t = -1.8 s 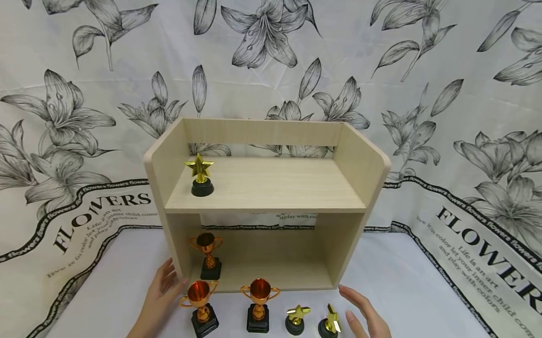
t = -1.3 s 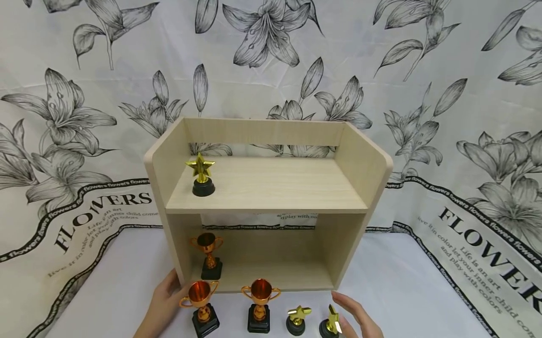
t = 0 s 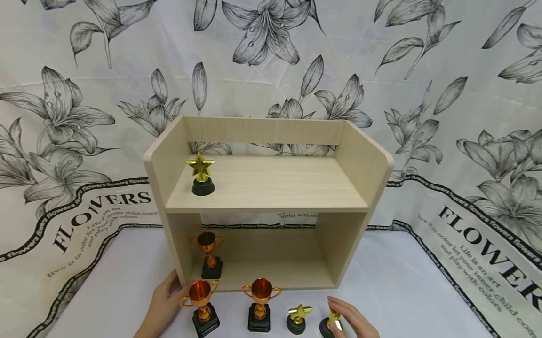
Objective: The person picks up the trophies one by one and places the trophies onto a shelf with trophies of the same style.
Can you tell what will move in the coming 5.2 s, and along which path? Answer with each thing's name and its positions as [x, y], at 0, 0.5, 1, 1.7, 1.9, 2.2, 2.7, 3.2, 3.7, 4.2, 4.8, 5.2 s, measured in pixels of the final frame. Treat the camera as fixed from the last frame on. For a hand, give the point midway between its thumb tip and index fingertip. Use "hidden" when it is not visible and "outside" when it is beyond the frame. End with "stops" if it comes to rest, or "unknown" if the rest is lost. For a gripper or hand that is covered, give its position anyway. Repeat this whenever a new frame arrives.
gold star trophy with black base: [331, 323] [331, 323] [331, 323] [330, 322] [330, 322] [330, 322] [330, 321] [332, 323] [332, 322] [338, 321] [339, 317] [339, 313]
right hand: [334, 313] [334, 312] [338, 309] [341, 309] [341, 310] [343, 310] [344, 310] [348, 310] [345, 305] [352, 305] [354, 301] [354, 297]

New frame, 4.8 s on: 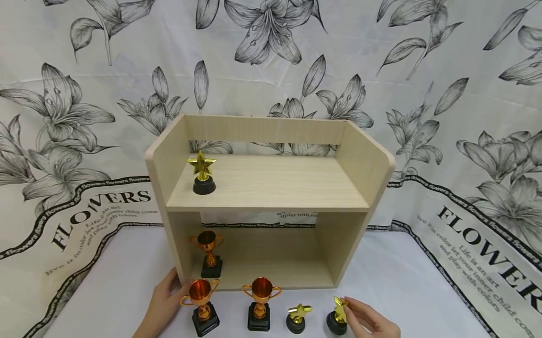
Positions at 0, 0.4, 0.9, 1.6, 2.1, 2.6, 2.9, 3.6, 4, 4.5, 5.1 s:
gold star trophy with black base: [339, 316] [339, 313] [340, 310] [341, 305] [342, 300] [342, 295] [340, 293] [338, 285] [337, 282] [335, 279] [333, 276]
right hand: [354, 300] [354, 297] [356, 294] [356, 289] [358, 285] [358, 279] [357, 276] [355, 270] [354, 269] [352, 265] [349, 262]

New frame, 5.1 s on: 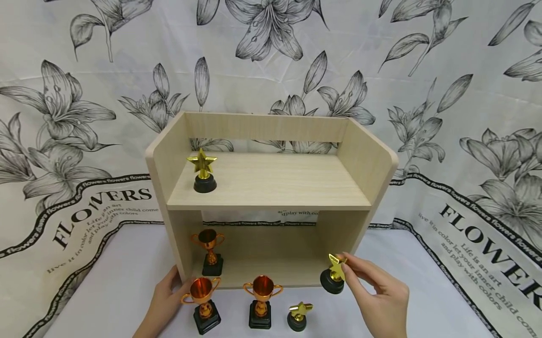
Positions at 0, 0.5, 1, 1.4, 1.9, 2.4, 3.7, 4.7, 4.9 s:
gold star trophy with black base: [335, 274] [333, 271] [330, 266] [327, 262] [322, 258] [314, 254] [289, 249] [283, 239] [283, 236]
right hand: [351, 260] [349, 258] [347, 254] [345, 250] [339, 244] [330, 240] [304, 236] [298, 225] [298, 222]

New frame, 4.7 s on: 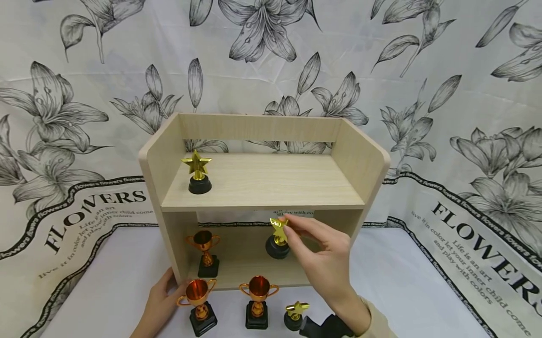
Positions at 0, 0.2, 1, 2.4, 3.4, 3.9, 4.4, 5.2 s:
gold star trophy with black base: [278, 238] [278, 236] [278, 225] [272, 206] [270, 192] [268, 186] [265, 180] [264, 174]
right hand: [292, 224] [292, 222] [291, 210] [283, 190] [280, 174] [276, 168] [274, 161] [272, 154]

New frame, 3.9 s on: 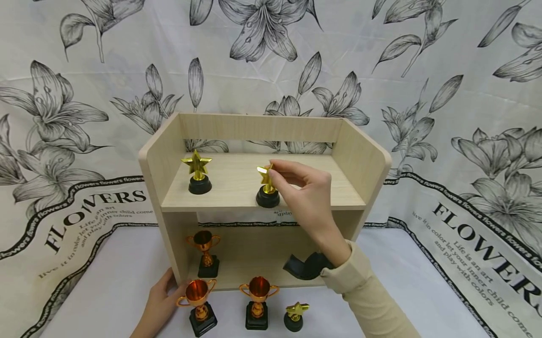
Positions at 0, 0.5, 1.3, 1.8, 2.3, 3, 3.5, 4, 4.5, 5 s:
gold star trophy with black base: [268, 187] [266, 180] [264, 175] stops
right hand: [277, 168] [274, 162] [272, 154] [272, 153] [272, 153] [273, 153] [274, 153] [274, 153] [280, 155] [286, 164]

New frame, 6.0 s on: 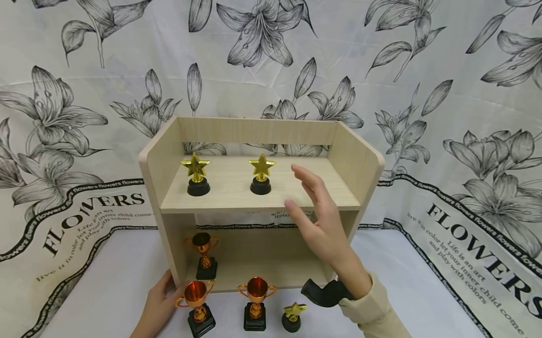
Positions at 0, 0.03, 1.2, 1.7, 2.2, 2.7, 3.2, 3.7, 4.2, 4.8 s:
right hand: [299, 185] [299, 186] [318, 220] [324, 235] [325, 248] [324, 257] [319, 266] [312, 277] [308, 287] [303, 299]

